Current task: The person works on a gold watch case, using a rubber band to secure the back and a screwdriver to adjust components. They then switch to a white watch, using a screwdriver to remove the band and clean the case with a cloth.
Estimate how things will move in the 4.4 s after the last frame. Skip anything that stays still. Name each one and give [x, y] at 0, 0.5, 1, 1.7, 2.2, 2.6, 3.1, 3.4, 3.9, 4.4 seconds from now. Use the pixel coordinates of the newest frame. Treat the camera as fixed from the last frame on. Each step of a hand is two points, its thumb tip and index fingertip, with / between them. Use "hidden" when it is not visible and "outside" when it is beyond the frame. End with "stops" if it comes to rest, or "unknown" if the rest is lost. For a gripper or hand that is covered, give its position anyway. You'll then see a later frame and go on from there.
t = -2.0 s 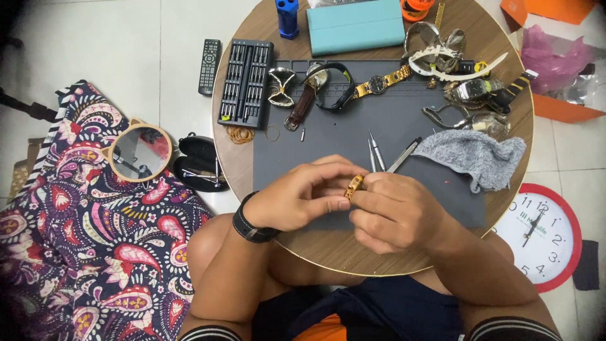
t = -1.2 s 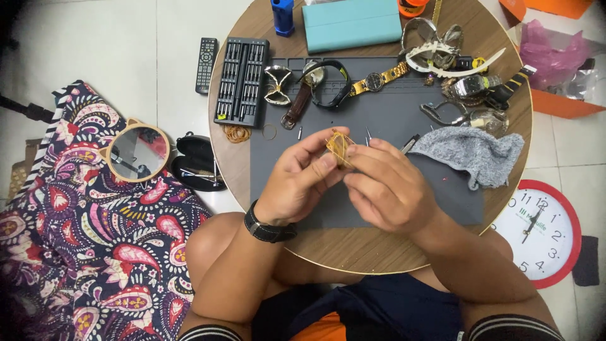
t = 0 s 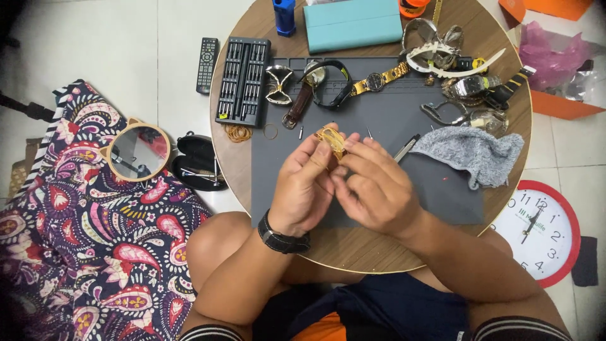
gold watch case: [331, 140] [324, 133] [303, 121] [348, 141] [361, 113] stops
white watch with leopard-print strap: [443, 61] [443, 61] [443, 61] [443, 61] [443, 61] [423, 47] [438, 39] [395, 105] [369, 138] [364, 137]
left hand: [326, 142]/[338, 125] [316, 138]/[329, 122] [292, 124]/[306, 108] [341, 159]/[346, 109] [343, 145]/[349, 110] [343, 145]/[353, 117] [344, 142]/[350, 122] [346, 145]/[359, 127] [359, 139]/[364, 121] [351, 139]/[354, 120]
right hand: [331, 170]/[347, 183] [325, 181]/[320, 164] [331, 207]/[314, 180] [349, 152]/[349, 120] [372, 107]/[365, 93] [423, 80]/[427, 44] [440, 55]/[445, 47] [399, 121]/[399, 99] [367, 150]/[372, 117] [381, 139]/[372, 127]

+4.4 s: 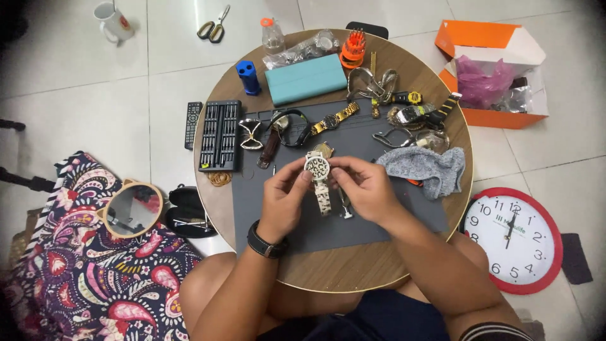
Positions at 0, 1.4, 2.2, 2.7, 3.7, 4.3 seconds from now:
white watch with leopard-print strap: [317, 170] [308, 161] [316, 170] [303, 181] [298, 180] [335, 192]
left hand: [309, 174]/[310, 159] [301, 171]/[300, 159] [304, 171]/[301, 149] [286, 163]/[303, 166] [273, 164]/[294, 154] [321, 214]/[326, 164]
right hand: [334, 171]/[325, 162] [321, 193]/[326, 171] [335, 176]/[322, 176] [328, 192]/[317, 197] [334, 190]/[320, 194] [334, 190]/[331, 179]

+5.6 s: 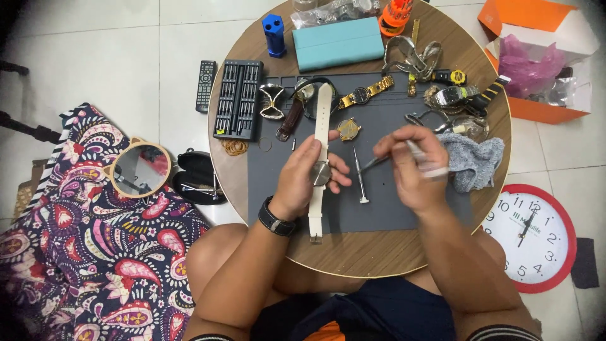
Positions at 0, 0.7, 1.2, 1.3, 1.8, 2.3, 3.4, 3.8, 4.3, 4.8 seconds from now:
white watch with leopard-print strap: [320, 172] [331, 172] [337, 164] [338, 164] [332, 169] [334, 168] [347, 166] [350, 165] [334, 160] [337, 159]
silver screwdriver with purple band: [423, 161] [386, 165] [385, 169] [385, 170] [381, 182] [382, 187] [388, 141] [402, 139] [398, 165] [390, 171]
left hand: [314, 140]/[334, 132] [334, 156]/[351, 145] [336, 157]/[352, 142] [337, 159]/[353, 142] [322, 146]/[351, 159] [332, 160]/[352, 157] [352, 171]/[351, 155] [353, 172]/[352, 160] [342, 157]/[335, 141] [346, 162]/[339, 141]
right hand: [394, 140]/[394, 138] [361, 157]/[359, 149] [359, 159]/[358, 151] [361, 160]/[359, 152] [357, 166]/[351, 158] [355, 174]/[350, 165] [376, 152]/[362, 149] [381, 148]/[368, 150] [370, 160]/[366, 153] [360, 162]/[357, 155]

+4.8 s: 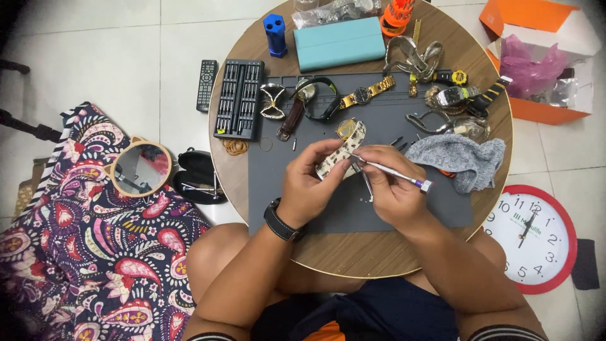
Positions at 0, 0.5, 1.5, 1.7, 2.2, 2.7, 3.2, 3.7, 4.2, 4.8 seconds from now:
white watch with leopard-print strap: [339, 159] [340, 158] [345, 157] [344, 157] [340, 156] [326, 159] [323, 173] [336, 174] stops
silver screwdriver with purple band: [392, 172] [385, 180] [379, 200] [389, 189] [406, 168] [400, 160] [415, 161] [424, 183] [420, 148] [385, 158]
left hand: [348, 163]/[341, 141] [344, 165]/[337, 134] [333, 161]/[345, 146] [340, 163]/[349, 148] [329, 154]/[339, 137] [313, 146]/[324, 133] [323, 153]/[335, 142] [336, 161]/[340, 154] [341, 166]/[350, 143] [329, 166]/[332, 136]
right hand: [363, 163]/[360, 156] [355, 164]/[354, 155] [351, 172]/[346, 166] [358, 171]/[355, 162] [384, 162]/[376, 155] [377, 156]/[370, 149] [397, 154]/[387, 149] [401, 179]/[387, 169] [408, 146]/[395, 142] [372, 163]/[370, 149]

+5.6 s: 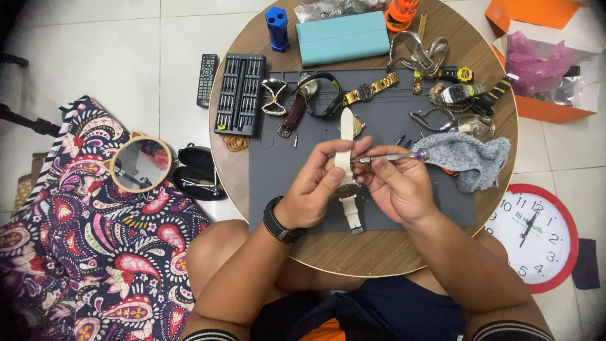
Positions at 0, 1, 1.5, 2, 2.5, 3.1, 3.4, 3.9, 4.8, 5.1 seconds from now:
white watch with leopard-print strap: [347, 178] [355, 167] [352, 165] [338, 160] [339, 157] [336, 151] [337, 151] [343, 153] [342, 174] [346, 174]
silver screwdriver with purple band: [390, 157] [379, 155] [379, 161] [360, 174] [354, 173] [354, 172] [353, 172] [350, 171] hidden hidden
left hand: [338, 166]/[347, 140] [358, 178]/[362, 159] [352, 177]/[358, 168] [340, 166]/[345, 157] [340, 164]/[343, 147] [342, 166]/[337, 141] [343, 165]/[339, 146] [341, 163]/[338, 143] [348, 184]/[339, 177] [347, 182]/[339, 172]
right hand: [379, 161]/[371, 151] [376, 160]/[368, 154] [370, 166]/[365, 158] [343, 174]/[346, 178] [348, 174]/[344, 194] [348, 172]/[338, 182] [347, 172]/[337, 181] [343, 174]/[333, 186] [356, 181]/[347, 190] [355, 183]/[344, 186]

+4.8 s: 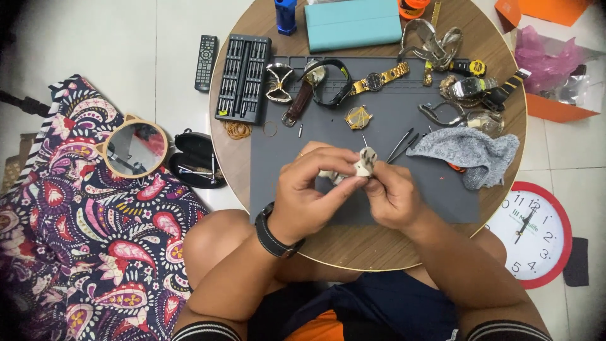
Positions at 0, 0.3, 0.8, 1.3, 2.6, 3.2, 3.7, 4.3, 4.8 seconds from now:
white watch with leopard-print strap: [358, 168] [363, 168] [364, 172] [369, 173] [365, 178] [348, 169] [351, 179] [355, 178] [334, 166]
silver screwdriver with purple band: hidden hidden hidden hidden hidden [364, 177] hidden hidden [387, 155]
left hand: [364, 179]/[354, 171] [364, 177]/[356, 166] [362, 177]/[359, 173] [364, 179]/[359, 180] [368, 184]/[359, 173] [354, 178]/[347, 161] [357, 187]/[354, 176] [363, 187]/[361, 178] [338, 171]/[336, 162]
right hand: [369, 175]/[357, 183] [368, 176]/[355, 179] [367, 175]/[356, 185] [370, 179]/[355, 187] [374, 181]/[358, 191] [369, 178]/[352, 175] [370, 182]/[356, 180] [376, 181]/[357, 188] [397, 159]/[383, 141]

